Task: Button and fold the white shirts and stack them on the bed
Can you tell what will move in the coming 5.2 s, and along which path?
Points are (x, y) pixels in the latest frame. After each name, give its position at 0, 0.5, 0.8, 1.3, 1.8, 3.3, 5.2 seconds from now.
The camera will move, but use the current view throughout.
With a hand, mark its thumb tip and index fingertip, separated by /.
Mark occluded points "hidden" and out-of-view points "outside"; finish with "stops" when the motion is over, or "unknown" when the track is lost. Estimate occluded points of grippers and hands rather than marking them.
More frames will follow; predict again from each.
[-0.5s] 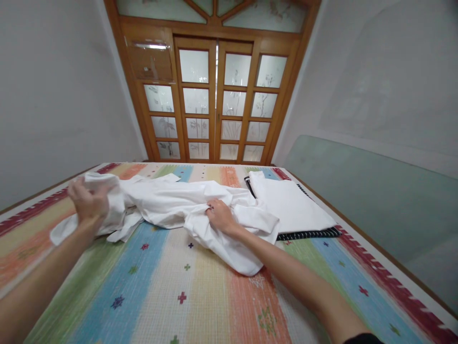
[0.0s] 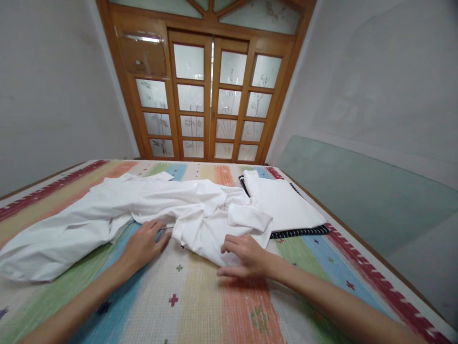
white button-up shirt: (204, 218) (200, 203) (200, 203) (201, 200) (192, 238) (180, 254) (182, 252)
left hand: (168, 234)/(167, 231) (182, 217)/(175, 196) (193, 228)/(191, 217) (192, 210)/(196, 204) unknown
right hand: (219, 274)/(223, 258) (236, 201)/(236, 210) (237, 192)/(233, 199) (236, 196)/(233, 203) (229, 270)/(238, 271) (207, 326)/(204, 322) (195, 198)/(195, 193)

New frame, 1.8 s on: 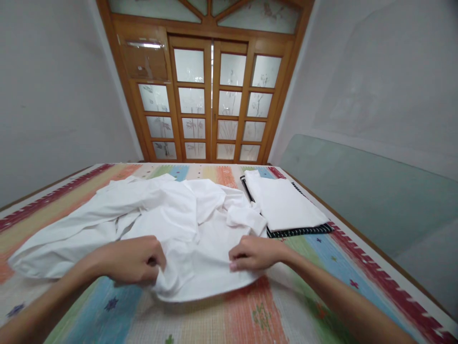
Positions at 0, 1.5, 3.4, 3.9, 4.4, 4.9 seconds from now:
white button-up shirt: (195, 237) (183, 253) (185, 251) (186, 252) (189, 247) (189, 247)
right hand: (230, 268)/(240, 269) (210, 323)/(206, 319) (197, 199)/(197, 193) (205, 195)/(202, 197) (217, 182)/(217, 185) (230, 182)/(226, 175)

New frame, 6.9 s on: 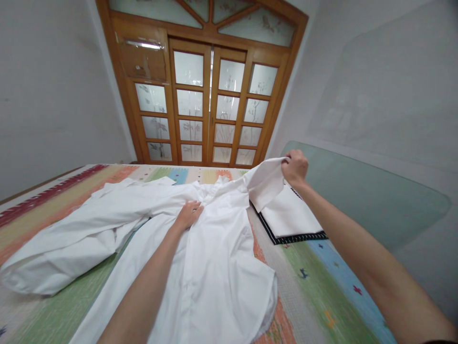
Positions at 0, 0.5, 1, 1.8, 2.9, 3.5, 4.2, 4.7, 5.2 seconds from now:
white button-up shirt: (197, 256) (195, 258) (195, 258) (198, 256) (199, 241) (204, 237) (202, 238) stops
left hand: (203, 207)/(205, 209) (205, 210)/(205, 210) (202, 211)/(204, 208) (204, 212)/(203, 217) (198, 192)/(195, 182) (195, 181)/(196, 182) (193, 186)/(192, 188) (196, 185)/(188, 181) (198, 189)/(197, 191)
right hand: (284, 162)/(281, 160) (276, 204)/(272, 202) (295, 183)/(291, 184) (221, 186)/(228, 190) (225, 191)/(220, 182) (223, 185)/(224, 174) (226, 181)/(227, 177) (221, 185)/(221, 186) (220, 190)/(220, 189)

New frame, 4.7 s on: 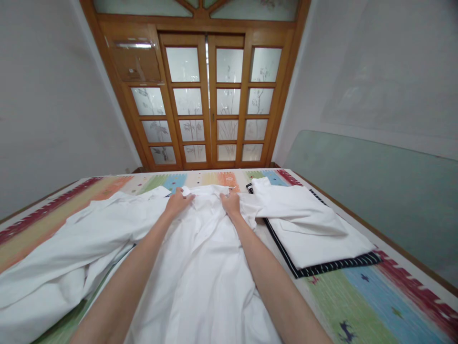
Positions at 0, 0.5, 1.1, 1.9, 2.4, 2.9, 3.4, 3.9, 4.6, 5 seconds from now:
left hand: (192, 196)/(184, 190) (193, 201)/(194, 203) (149, 208)/(145, 206) (153, 196)/(144, 193) (177, 190)/(178, 192) (185, 196)/(182, 199) (187, 189)/(182, 191) (192, 198)/(192, 192) (200, 207)/(199, 203) (196, 207)/(194, 202)
right hand: (222, 193)/(222, 194) (221, 198)/(222, 197) (222, 197)/(224, 196) (223, 197)/(223, 195) (222, 197)/(223, 195) (222, 197)/(223, 196) (222, 197)/(223, 195) (224, 194)/(224, 194) (229, 189)/(233, 187) (203, 188)/(204, 185)

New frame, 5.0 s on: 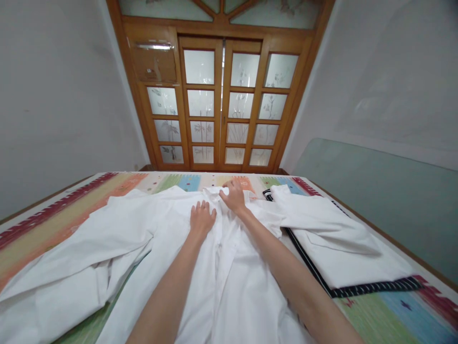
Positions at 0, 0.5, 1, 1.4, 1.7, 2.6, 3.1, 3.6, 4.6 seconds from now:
left hand: (214, 210)/(210, 205) (206, 205)/(206, 200) (195, 189)/(199, 192) (200, 191)/(199, 196) (198, 190)/(198, 195) (195, 193)/(193, 192) (198, 193)/(198, 193) (197, 196)/(198, 194) (195, 195)/(197, 197)
right hand: (222, 192)/(223, 189) (213, 192)/(212, 193) (207, 206)/(202, 206) (201, 210)/(200, 211) (210, 190)/(208, 184) (208, 193)/(204, 192) (209, 190)/(210, 191) (209, 191)/(208, 192) (208, 192)/(208, 196)

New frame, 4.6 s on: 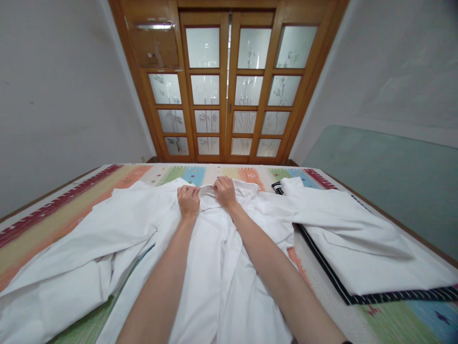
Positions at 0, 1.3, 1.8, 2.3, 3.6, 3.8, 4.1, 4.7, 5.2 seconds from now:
left hand: (199, 188)/(200, 191) (200, 191)/(199, 194) (191, 190)/(194, 192) (210, 194)/(204, 184) (220, 203)/(220, 200) (220, 205)/(224, 202) (223, 205)/(223, 197) stops
right hand: (212, 184)/(213, 189) (221, 185)/(221, 187) (220, 186)/(216, 185) (217, 188)/(214, 188) (232, 196)/(229, 195) (247, 191)/(249, 189) (252, 194)/(256, 189) (242, 187)/(237, 189) (230, 193)/(226, 195)

